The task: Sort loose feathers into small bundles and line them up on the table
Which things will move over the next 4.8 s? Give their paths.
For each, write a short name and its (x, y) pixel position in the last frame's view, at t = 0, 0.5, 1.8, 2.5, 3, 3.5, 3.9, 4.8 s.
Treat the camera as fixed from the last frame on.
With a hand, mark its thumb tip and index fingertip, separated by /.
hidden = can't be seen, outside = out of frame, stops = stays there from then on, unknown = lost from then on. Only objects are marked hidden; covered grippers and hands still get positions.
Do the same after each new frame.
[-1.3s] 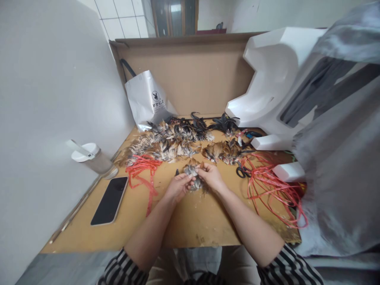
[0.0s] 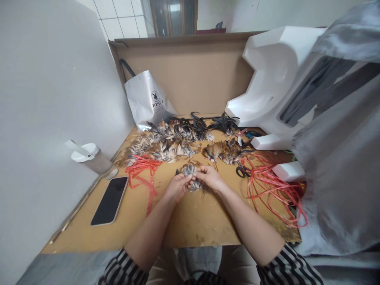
small bundle of brown and grey feathers: (189, 170) (188, 170) (189, 170) (191, 170) (186, 168) (182, 164) (179, 164) (186, 167)
left hand: (192, 176)/(193, 177) (192, 175)/(194, 177) (193, 176)/(194, 177) (194, 177)/(195, 178) (189, 172)/(190, 175) (185, 170)/(187, 173) (184, 169)/(186, 172) (189, 173)/(190, 172)
right hand: (194, 174)/(194, 176) (195, 174)/(195, 176) (195, 171)/(195, 173) (194, 173)/(195, 174) (208, 158)/(207, 161) (222, 182)/(219, 181) (204, 177)/(203, 179) (200, 171)/(202, 173)

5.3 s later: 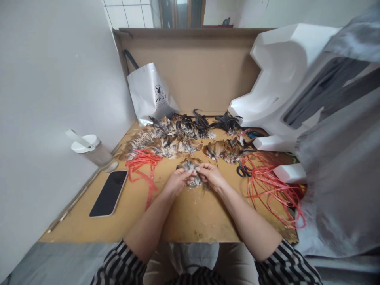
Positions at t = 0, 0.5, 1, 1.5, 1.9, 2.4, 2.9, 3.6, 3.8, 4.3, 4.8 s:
small bundle of brown and grey feathers: (189, 165) (189, 165) (189, 165) (183, 162) (186, 164) (185, 163) (182, 162) (187, 164) stops
left hand: (192, 171)/(194, 172) (192, 171)/(193, 175) (192, 172)/(192, 173) (187, 168)/(188, 168) (190, 170)/(192, 168) (189, 169)/(189, 170) (187, 167)/(187, 166) (191, 169)/(193, 166) stops
right hand: (197, 168)/(199, 170) (198, 167)/(198, 167) (195, 170)/(195, 170) (198, 166)/(195, 167) (200, 165)/(195, 165) (194, 174)/(194, 178) (200, 164)/(196, 163) (196, 166)/(193, 164) (196, 167)/(193, 166) (194, 172)/(191, 169) (201, 163)/(198, 163)

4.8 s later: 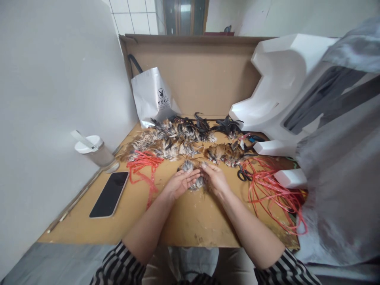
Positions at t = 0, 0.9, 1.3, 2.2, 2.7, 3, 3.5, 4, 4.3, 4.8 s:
small bundle of brown and grey feathers: (188, 166) (190, 167) (189, 167) (193, 168) (194, 168) (194, 169) (196, 169) (197, 171) (196, 172) (194, 170)
left hand: (192, 172)/(195, 170) (195, 173)/(196, 172) (193, 172)/(194, 171) (196, 176)/(196, 178) (198, 178)/(199, 182) (198, 179)/(199, 183) (198, 179)/(200, 181) (199, 182)/(200, 188) (201, 184)/(201, 188) (196, 178)/(197, 180)
right hand: (202, 166)/(199, 166) (196, 170)/(196, 173) (198, 169)/(195, 170) (198, 173)/(198, 176) (198, 174)/(199, 177) (197, 176)/(199, 179) (197, 175)/(198, 178) (198, 178)/(198, 182) (196, 179)/(200, 183) (200, 175)/(200, 174)

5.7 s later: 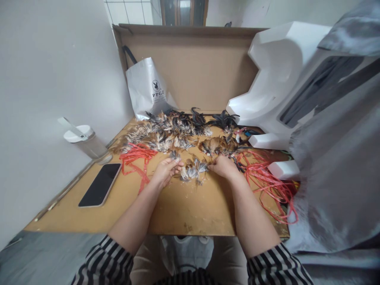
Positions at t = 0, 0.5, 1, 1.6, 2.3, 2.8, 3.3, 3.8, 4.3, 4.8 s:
small bundle of brown and grey feathers: (175, 155) (176, 155) (174, 155) (182, 159) (184, 159) (182, 160) (183, 160) (185, 161) stops
left hand: (180, 161)/(181, 162) (181, 161)/(182, 163) (179, 160)/(180, 160) (186, 167)/(190, 167) (186, 167)/(188, 167) (184, 166)/(185, 167) (184, 165)/(183, 166) (186, 167)/(185, 169) stops
right hand: (209, 167)/(213, 168) (208, 167)/(209, 170) (204, 168)/(201, 169) (198, 169)/(200, 171) (194, 167)/(195, 163) (190, 168)/(192, 170) (192, 165)/(195, 169) (190, 172)/(191, 174) (188, 172)/(194, 174) (193, 170)/(194, 167)

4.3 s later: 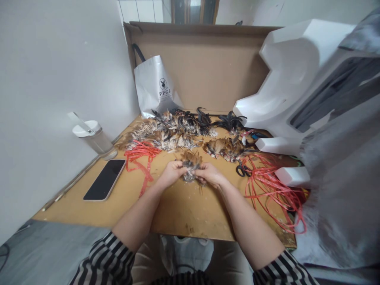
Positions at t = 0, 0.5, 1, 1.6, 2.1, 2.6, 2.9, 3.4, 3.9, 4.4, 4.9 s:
small bundle of brown and grey feathers: (191, 162) (190, 162) (187, 159) (187, 158) (187, 159) (182, 155) (178, 154) (185, 158) stops
left hand: (191, 169)/(189, 171) (190, 168)/(188, 170) (189, 167)/(188, 168) (189, 167)/(188, 168) (190, 170)/(188, 172) (185, 161)/(186, 162) (184, 159)/(186, 159) (190, 166)/(192, 166) (190, 165)/(192, 169) stops
right hand: (192, 172)/(198, 175) (196, 170)/(198, 167) (196, 168)/(197, 162) (196, 165)/(196, 168) (190, 172)/(195, 176) (191, 169)/(193, 171) (193, 163)/(194, 166) (193, 164)/(193, 164) unknown

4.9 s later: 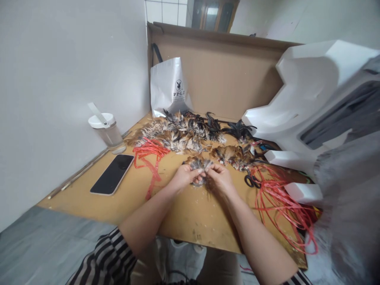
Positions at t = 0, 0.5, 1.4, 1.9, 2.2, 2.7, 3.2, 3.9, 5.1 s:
small bundle of brown and grey feathers: (198, 164) (198, 164) (200, 165) (203, 167) (204, 167) (204, 167) (203, 168) (199, 164) (186, 156)
left hand: (204, 170)/(204, 174) (205, 171)/(203, 176) (205, 175)/(204, 179) (205, 177)/(204, 183) (206, 179)/(204, 185) (205, 180)/(204, 186) (204, 181)/(203, 186) (203, 173)/(203, 176) (192, 162)/(194, 162)
right hand: (206, 168)/(207, 172) (205, 170)/(206, 172) (205, 171)/(207, 171) (204, 173)/(206, 175) (204, 174)/(205, 175) (202, 175)/(202, 176) (201, 177)/(201, 177) (204, 172)/(204, 167) (212, 175)/(210, 173)

